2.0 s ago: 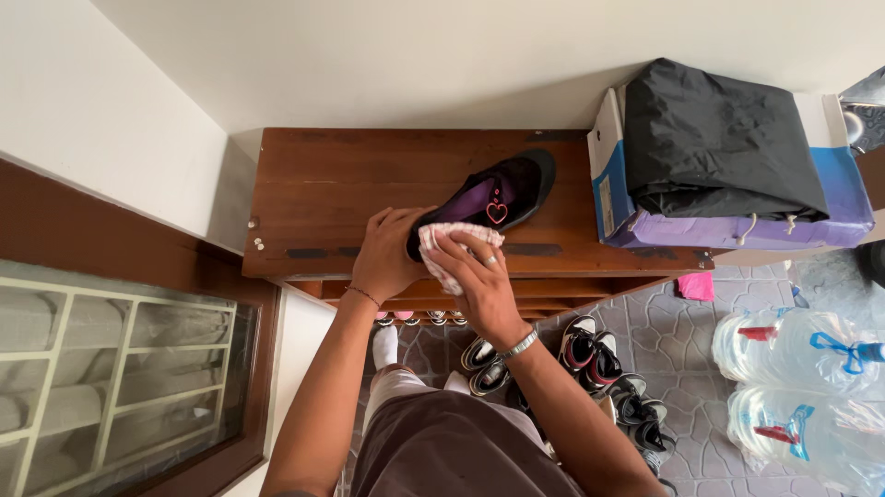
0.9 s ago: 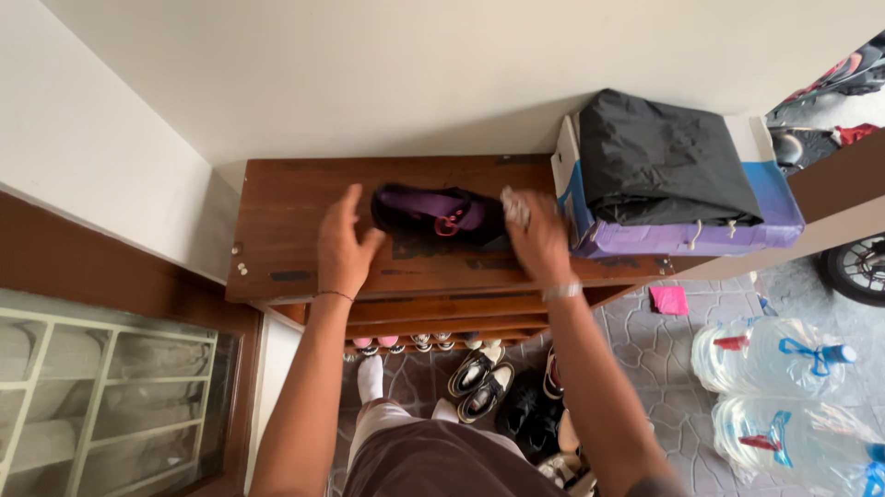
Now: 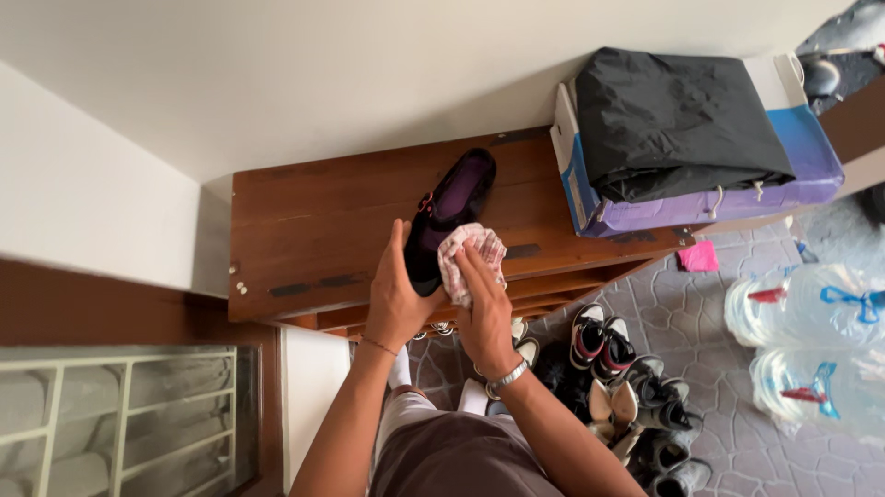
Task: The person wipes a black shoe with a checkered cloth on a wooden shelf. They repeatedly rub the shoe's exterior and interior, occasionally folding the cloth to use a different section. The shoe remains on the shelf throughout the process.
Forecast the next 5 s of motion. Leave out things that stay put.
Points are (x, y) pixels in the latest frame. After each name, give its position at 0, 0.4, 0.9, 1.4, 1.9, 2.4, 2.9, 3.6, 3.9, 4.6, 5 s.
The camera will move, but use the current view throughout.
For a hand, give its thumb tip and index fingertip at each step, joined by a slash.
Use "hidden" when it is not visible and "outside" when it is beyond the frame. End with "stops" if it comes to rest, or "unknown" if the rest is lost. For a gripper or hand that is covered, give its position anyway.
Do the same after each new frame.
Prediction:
red and white checkered cloth: (470, 257) (479, 180) (480, 221) (486, 165) (471, 226) (477, 174) (485, 186) (490, 202) (474, 204) (482, 200) (490, 222)
right hand: (472, 294)/(459, 247) (499, 200)/(496, 156) (484, 255)/(476, 206) (488, 171)/(504, 132) (454, 253)/(466, 209) (484, 194)/(486, 156) (495, 210)/(495, 169) (498, 223)/(495, 180) (487, 236)/(468, 197) (494, 223)/(482, 191) (507, 240)/(496, 204)

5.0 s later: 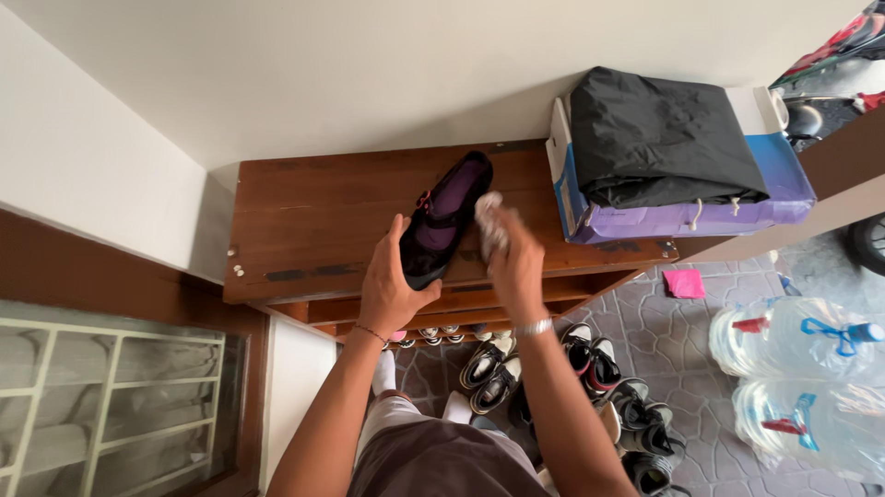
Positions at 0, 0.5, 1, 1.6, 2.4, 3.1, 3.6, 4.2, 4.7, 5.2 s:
red and white checkered cloth: (488, 224) (482, 226) (495, 187) (497, 252) (490, 272) (482, 261) (516, 246) (523, 250) (526, 244) (489, 259)
left hand: (437, 282)/(397, 215) (436, 283)/(396, 215) (441, 280)/(401, 217) (449, 275)/(405, 222) (404, 217)/(417, 167) (415, 227)/(415, 177) (407, 230)/(417, 178) (411, 232)/(419, 185) stops
right hand: (503, 242)/(494, 207) (488, 246)/(472, 211) (502, 207)/(501, 168) (503, 274)/(499, 230) (470, 305)/(464, 266) (472, 274)/(490, 253) (498, 265)/(513, 236) (505, 278)/(528, 240) (509, 251)/(531, 228) (456, 276)/(487, 251)

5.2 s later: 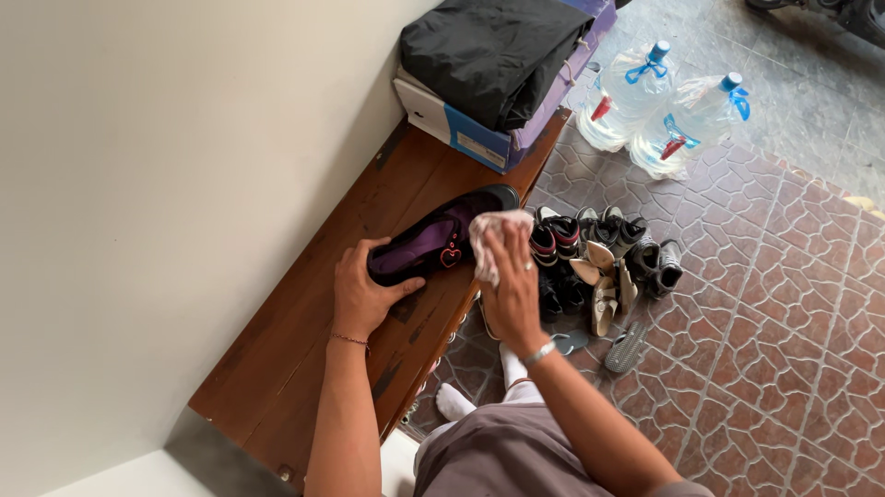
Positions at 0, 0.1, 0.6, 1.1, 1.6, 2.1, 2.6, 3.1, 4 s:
black shoe with purple lining and heart charm: (438, 237) (437, 238) (458, 237) (458, 237) (482, 234) (459, 240) (458, 238) (461, 238) (439, 234)
red and white checkered cloth: (495, 236) (505, 215) (540, 275) (498, 289) (431, 261) (420, 265) (416, 264) (410, 250) (582, 263)
left hand: (424, 282)/(388, 243) (424, 283)/(387, 243) (437, 269)/(432, 258) (461, 276)/(454, 269) (478, 243)/(448, 212) (436, 276)/(404, 238) (381, 258)/(363, 256) (383, 273)/(375, 283) (535, 239)/(526, 239)
right hand: (485, 272)/(491, 232) (492, 242)/(501, 203) (540, 268)/(540, 252) (556, 264)/(535, 259) (485, 215)/(479, 197) (468, 201)/(463, 198) (469, 202)/(464, 200) (466, 210)/(464, 189) (623, 245)/(650, 240)

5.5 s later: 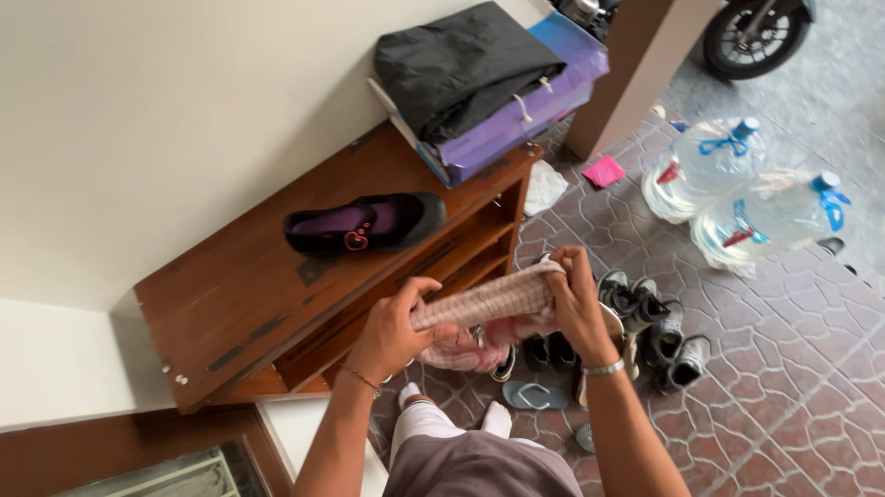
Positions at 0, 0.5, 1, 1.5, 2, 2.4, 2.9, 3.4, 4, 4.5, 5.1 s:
red and white checkered cloth: (484, 315) (394, 256) (399, 236) (386, 215) (390, 218) (402, 207) (405, 220) (419, 222) (412, 229) (409, 214) (411, 210)
left hand: (447, 335)/(429, 295) (356, 286)/(351, 273) (313, 202)/(316, 210) (288, 198)/(302, 213) (294, 199)/(303, 216) (295, 198)/(304, 215) (291, 200)/(301, 215) (290, 200)/(300, 214) (293, 203)/(302, 218) stops
right hand: (550, 269)/(549, 260) (458, 199)/(453, 185) (383, 207)/(392, 189) (379, 223)/(390, 196) (367, 191)/(366, 190) (393, 215)/(404, 187) (398, 208)/(394, 190) (395, 257)/(386, 245) (375, 268)/(364, 256) (390, 228)/(409, 192) (395, 224)/(417, 189)

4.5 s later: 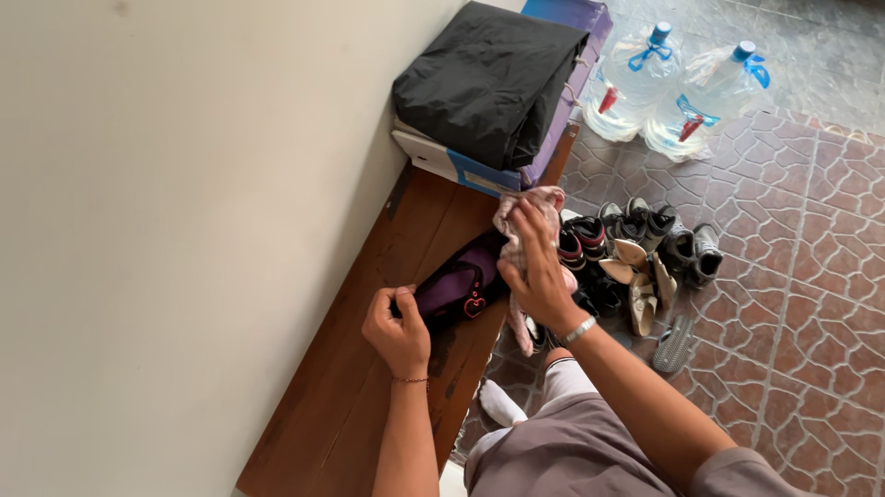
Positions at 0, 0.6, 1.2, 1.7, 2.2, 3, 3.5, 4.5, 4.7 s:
black shoe with purple lining and heart charm: (463, 283) (463, 283) (464, 281) (466, 278) (465, 281) (466, 285) (467, 288) (524, 249) (524, 249)
red and white checkered cloth: (527, 235) (519, 231) (519, 223) (530, 238) (521, 224) (520, 223) (518, 227) (522, 278) (516, 330)
left hand: (401, 288)/(410, 296) (405, 285)/(414, 295) (406, 282)/(415, 292) (406, 284)/(415, 291) (406, 287)/(414, 293) (406, 286)/(414, 295) (406, 287)/(414, 294) (456, 308)/(444, 285) (513, 330)/(489, 289)
right hand: (511, 258)/(516, 215) (507, 253)/(514, 208) (517, 266)/(512, 234) (523, 282)/(531, 241) (521, 247)/(535, 206) (527, 254)/(531, 221) (530, 248)/(537, 213) (551, 286)/(526, 281) (538, 298)/(512, 299)

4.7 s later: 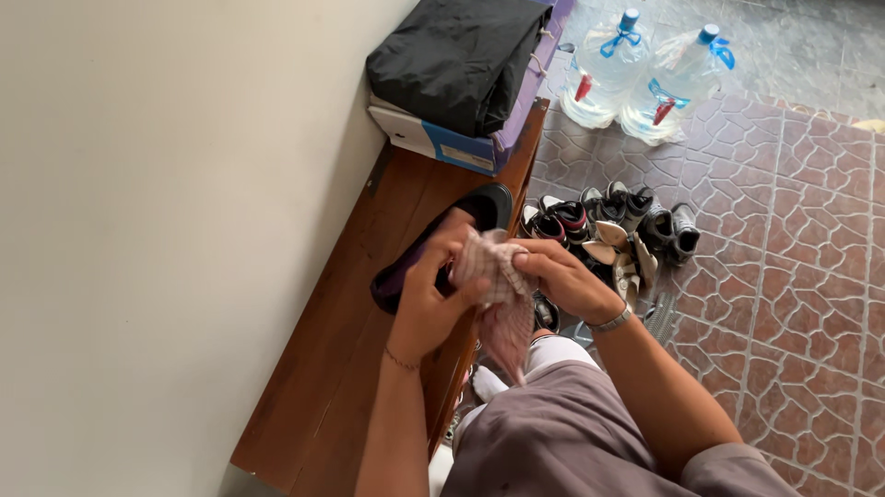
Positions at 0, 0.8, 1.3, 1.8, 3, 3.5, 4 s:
red and white checkered cloth: (498, 286) (470, 280) (467, 279) (469, 283) (501, 261) (498, 254) (498, 282)
left hand: (493, 280)/(470, 246) (395, 265)/(403, 257) (449, 261)/(447, 246) (454, 274)/(455, 254) (453, 273)/(418, 214) (453, 258)/(452, 229) (420, 279)/(424, 287)
right hand: (517, 257)/(493, 262) (535, 264)/(524, 254) (477, 279)/(491, 262) (475, 284)/(488, 262) (535, 245)/(518, 232) (551, 238)/(534, 224) (563, 267)/(556, 280)

